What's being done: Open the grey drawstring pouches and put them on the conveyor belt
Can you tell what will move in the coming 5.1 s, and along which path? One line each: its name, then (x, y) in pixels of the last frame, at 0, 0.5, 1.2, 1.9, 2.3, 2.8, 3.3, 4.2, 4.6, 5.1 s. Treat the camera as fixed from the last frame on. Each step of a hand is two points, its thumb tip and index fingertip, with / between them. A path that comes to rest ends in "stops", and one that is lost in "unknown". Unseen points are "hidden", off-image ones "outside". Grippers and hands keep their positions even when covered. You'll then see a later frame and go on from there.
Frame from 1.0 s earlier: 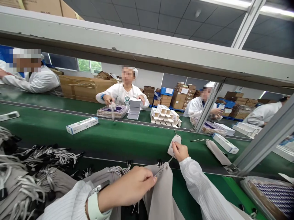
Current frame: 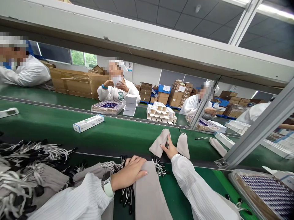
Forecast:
grey drawstring pouch: (159, 144) (208, 148) stops
grey drawstring pouch: (150, 194) (150, 194) (144, 193) (140, 194) (142, 188) (144, 190) (143, 191) stops
left hand: (148, 170)/(151, 164) (143, 165)/(147, 159) (144, 163)/(146, 161) (144, 164)/(140, 169) (148, 165)/(144, 162) (138, 164)/(140, 161) (143, 164)/(143, 163) stops
right hand: (162, 145)/(167, 135) (145, 160)/(142, 160) (145, 160)/(146, 160) (144, 165)/(144, 165) (147, 155)/(147, 155) (145, 159)/(143, 159) (145, 161)/(143, 160) stops

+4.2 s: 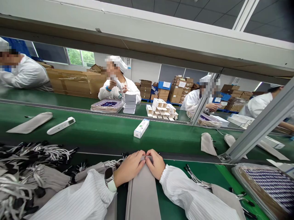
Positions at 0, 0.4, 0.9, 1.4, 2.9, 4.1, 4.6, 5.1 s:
white handheld thermometer: (61, 126) (61, 126) (61, 126) (61, 126) (61, 126) (96, 125) (127, 117) hidden
grey drawstring pouch: (144, 193) (145, 193) (145, 193) (145, 192) (144, 189) hidden (137, 177) (156, 169)
right hand: (148, 158)/(146, 157) (148, 158)/(147, 157) (148, 158)/(147, 158) (148, 158)/(147, 158) (147, 158)/(152, 163) (110, 136)/(114, 136) (153, 135)/(158, 123) (152, 140)/(158, 125)

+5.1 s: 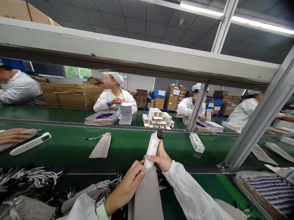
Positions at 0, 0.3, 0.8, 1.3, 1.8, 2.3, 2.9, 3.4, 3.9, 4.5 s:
grey drawstring pouch: (148, 195) (140, 198) (132, 197) hidden (162, 152) (172, 171) stops
grey drawstring pouch: hidden hidden (148, 215) (148, 215) (148, 215) outside (133, 219) (135, 216) (136, 212) (136, 212)
left hand: (144, 172)/(147, 178) (141, 169)/(143, 173) (137, 164)/(135, 168) (131, 160)/(133, 173) (141, 197)/(139, 193) (135, 193)/(137, 194) (136, 186)/(139, 183) (141, 183)/(138, 181) stops
right hand: (148, 156)/(154, 137) (146, 151)/(142, 164) (152, 149)/(151, 149) (136, 196)/(128, 172) (164, 152)/(169, 146) (150, 195)/(145, 187) (143, 184)/(145, 182) (138, 180)/(148, 182) (137, 178)/(147, 184) (137, 177)/(146, 184)

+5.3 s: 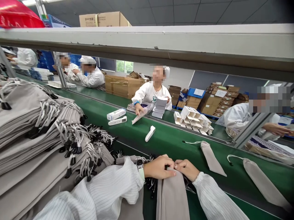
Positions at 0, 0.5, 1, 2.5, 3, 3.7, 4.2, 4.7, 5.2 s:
white handheld thermometer: (150, 133) (152, 140) (180, 147) hidden hidden hidden hidden hidden hidden
grey drawstring pouch: (174, 197) hidden hidden (176, 183) (205, 151) (215, 158) stops
white handheld thermometer: (118, 121) (118, 121) (118, 121) (118, 121) (118, 121) (118, 121) (118, 121) (142, 132) (180, 150)
grey drawstring pouch: hidden hidden hidden hidden (178, 203) (178, 210) (165, 185) (175, 173) (175, 174)
right hand: (175, 167)/(181, 177) (150, 133)/(152, 129) (179, 141)/(187, 134) (171, 178)/(167, 168) (202, 157)/(211, 153) (175, 182)/(179, 181) (167, 146)/(167, 149) unknown

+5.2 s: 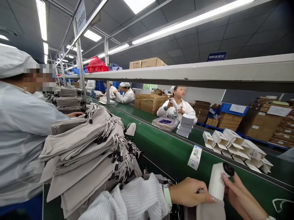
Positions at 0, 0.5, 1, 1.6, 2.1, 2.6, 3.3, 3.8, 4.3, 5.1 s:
grey drawstring pouch: (211, 211) (193, 206) outside (269, 199) hidden hidden hidden hidden hidden hidden
left hand: (215, 201)/(207, 199) (206, 180)/(200, 181) (212, 178)/(211, 189) outside/(205, 210) (209, 216)/(204, 201) (206, 209)/(203, 200) (208, 213)/(202, 201) (207, 207)/(205, 201) (205, 203)/(202, 201) (205, 202)/(202, 201)
right hand: (220, 175)/(216, 166) (213, 179)/(209, 187) (223, 183)/(206, 176) (273, 194)/outside (210, 184)/(208, 182) (203, 191)/(205, 199) (200, 191)/(200, 205) (201, 190)/(200, 202) stops

